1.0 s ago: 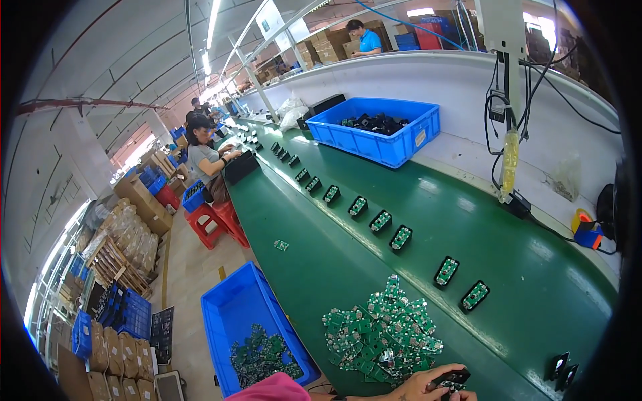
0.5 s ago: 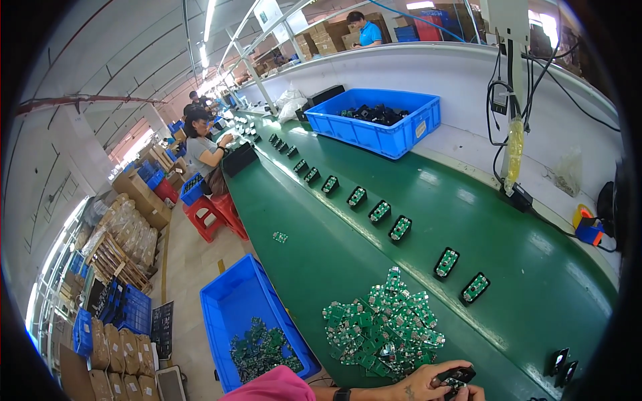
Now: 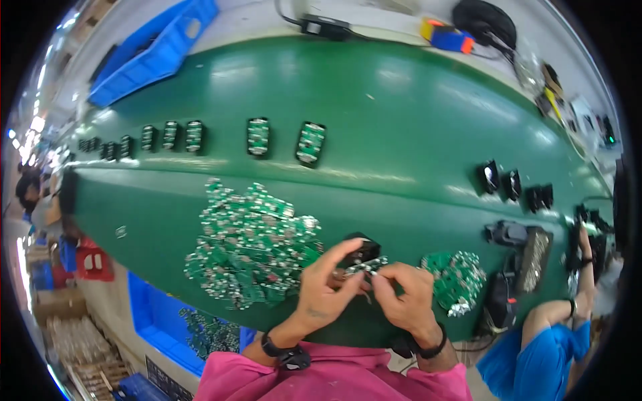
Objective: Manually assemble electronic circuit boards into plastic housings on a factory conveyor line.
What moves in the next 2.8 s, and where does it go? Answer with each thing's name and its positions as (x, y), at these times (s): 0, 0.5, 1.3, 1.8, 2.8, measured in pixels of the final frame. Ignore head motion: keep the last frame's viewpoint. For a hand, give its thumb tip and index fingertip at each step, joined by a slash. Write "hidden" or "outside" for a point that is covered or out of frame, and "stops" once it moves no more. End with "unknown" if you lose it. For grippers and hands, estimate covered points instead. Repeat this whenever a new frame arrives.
black plastic housing: (361, 249) (371, 262) (358, 256) (385, 266) (377, 254)
small green circuit board: (367, 266) (372, 278) (362, 271) (394, 271) (384, 264)
left hand: (359, 275)/(356, 239) (365, 285)/(370, 254) (361, 279)/(366, 251) (381, 290)/(391, 245) (369, 271)/(378, 241)
right hand: (378, 277)/(380, 279) (381, 288)/(386, 289) (370, 281)/(378, 283) (411, 259)/(410, 264) (388, 278)/(392, 280)

